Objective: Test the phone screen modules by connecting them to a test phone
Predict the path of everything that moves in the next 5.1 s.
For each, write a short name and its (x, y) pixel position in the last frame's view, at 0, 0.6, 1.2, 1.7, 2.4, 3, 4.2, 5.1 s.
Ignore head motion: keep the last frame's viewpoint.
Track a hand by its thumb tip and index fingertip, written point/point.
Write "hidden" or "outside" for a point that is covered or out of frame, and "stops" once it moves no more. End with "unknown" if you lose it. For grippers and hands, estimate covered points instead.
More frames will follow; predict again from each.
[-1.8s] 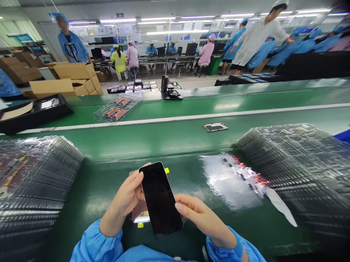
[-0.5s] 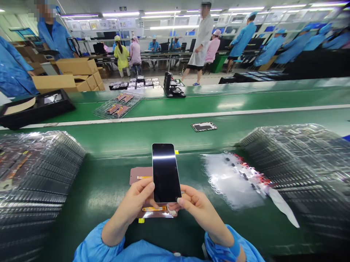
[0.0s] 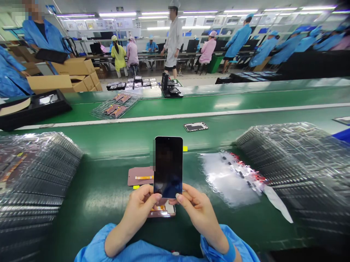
black-screen phone with yellow tab: (168, 167) (171, 167) (171, 168) (165, 212) (165, 218) (124, 139) (105, 141) (105, 141)
silver and black phone housing: (196, 127) (196, 127) (196, 127) (196, 127) (196, 127) (196, 127) (147, 170) (148, 197)
brown-backed screen module: (144, 176) (144, 176) (144, 176) (144, 176) (144, 176) (144, 176) (187, 175) (165, 204)
left hand: (160, 193)/(155, 201) (160, 195)/(160, 206) (159, 193)/(160, 201) (155, 186)/(160, 181) (159, 189)/(162, 183) (117, 133)/(111, 130) (136, 168)/(137, 151) (157, 217)/(153, 174)
right hand: (177, 195)/(170, 188) (185, 195)/(175, 185) (181, 195)/(173, 191) (186, 182)/(174, 189) (178, 180)/(180, 194) (157, 190)/(151, 182) (190, 179)/(182, 162) (165, 219)/(161, 192)

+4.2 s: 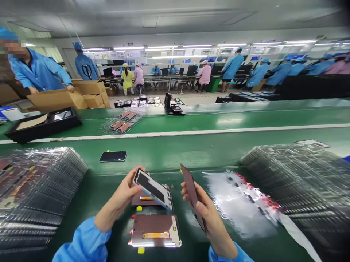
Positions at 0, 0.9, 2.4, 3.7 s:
silver and black phone housing: (153, 189) (152, 220) (151, 221) (162, 199)
brown-backed screen module: (192, 196) (171, 228) (168, 226) (163, 197)
left hand: (141, 186)/(142, 168) (162, 244)/(158, 194) (161, 246)/(157, 194) (146, 190)/(162, 192)
right hand: (196, 201)/(187, 182) (170, 249)/(166, 215) (169, 255)/(166, 217) (180, 217)/(170, 214)

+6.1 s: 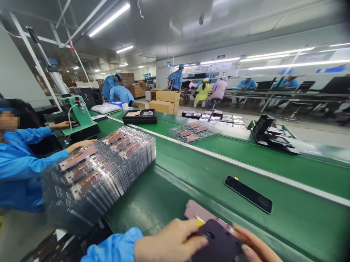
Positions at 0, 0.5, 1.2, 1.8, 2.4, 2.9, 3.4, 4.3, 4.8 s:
brown-backed screen module: (218, 244) (218, 239) (231, 257) (222, 238) (223, 218) outside outside outside outside
silver and black phone housing: hidden outside outside outside outside outside outside (265, 246) outside
left hand: (204, 238)/(209, 238) (220, 226)/(221, 227) (238, 249)/(234, 251) (231, 230)/(226, 228) (227, 205)/(217, 199) (328, 233)/(314, 244) (322, 222)/(309, 193) (227, 224)/(226, 198) outside/(240, 222)

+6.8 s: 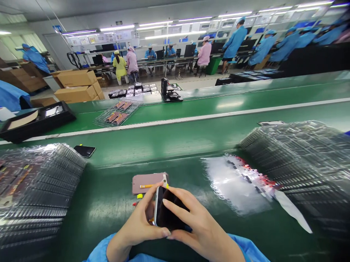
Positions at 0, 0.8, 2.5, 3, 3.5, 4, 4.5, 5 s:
brown-backed screen module: (173, 210) (160, 197) (139, 161) stops
silver and black phone housing: (159, 208) (159, 199) (139, 162) stops
brown-backed screen module: hidden hidden outside outside outside (135, 227) (163, 208) (186, 195)
left hand: (168, 236)/(164, 184) (144, 174)/(150, 177) outside outside outside (123, 223)/(131, 218) (141, 196)/(146, 198) (163, 176)/(163, 175)
right hand: (169, 233)/(164, 201) (178, 205)/(164, 202) unknown

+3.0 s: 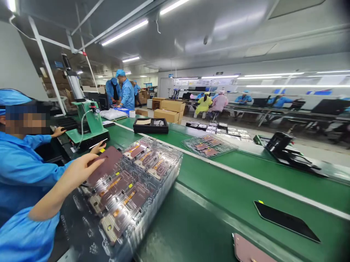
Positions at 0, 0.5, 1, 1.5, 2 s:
brown-backed screen module: (104, 165) outside outside outside outside
left hand: (105, 160)/(102, 162) outside/(194, 258) outside outside outside

